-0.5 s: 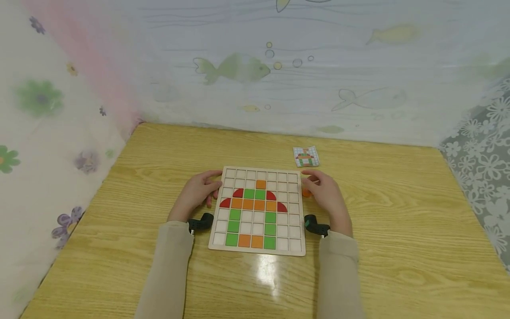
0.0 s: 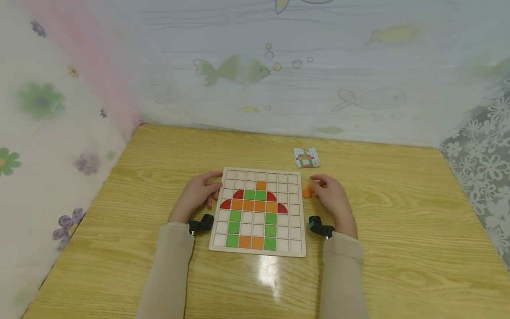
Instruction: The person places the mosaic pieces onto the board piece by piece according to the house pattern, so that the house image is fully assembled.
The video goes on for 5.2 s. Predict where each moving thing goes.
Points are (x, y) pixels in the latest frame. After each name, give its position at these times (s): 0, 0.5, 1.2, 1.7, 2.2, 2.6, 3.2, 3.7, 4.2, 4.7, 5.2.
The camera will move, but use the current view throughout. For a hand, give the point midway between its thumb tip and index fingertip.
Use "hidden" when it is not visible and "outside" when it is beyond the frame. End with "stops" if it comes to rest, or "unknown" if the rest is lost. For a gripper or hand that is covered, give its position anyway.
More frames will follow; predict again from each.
orange round tile: (311, 188) (311, 187) (311, 186) (309, 181) (297, 180) (283, 176) (268, 177) (263, 177) stops
right hand: (308, 181) (310, 186) (309, 184) (306, 178) (294, 178) (280, 175) (266, 175) (263, 174) (261, 175) (263, 174) (274, 177)

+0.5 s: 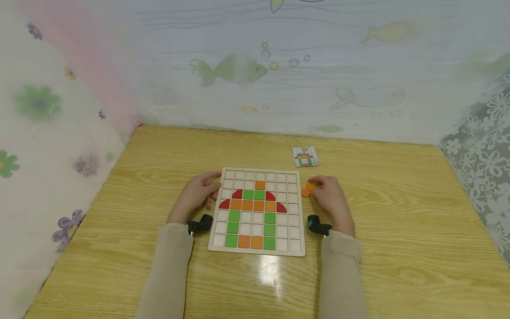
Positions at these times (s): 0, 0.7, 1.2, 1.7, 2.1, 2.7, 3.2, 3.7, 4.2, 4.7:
orange round tile: (310, 186) (310, 185) (308, 180) (295, 179) (281, 176) (266, 176) (262, 176) stops
right hand: (309, 186) (308, 183) (305, 178) (293, 178) (279, 174) (265, 174) (262, 174) (260, 174) (261, 174) (273, 176)

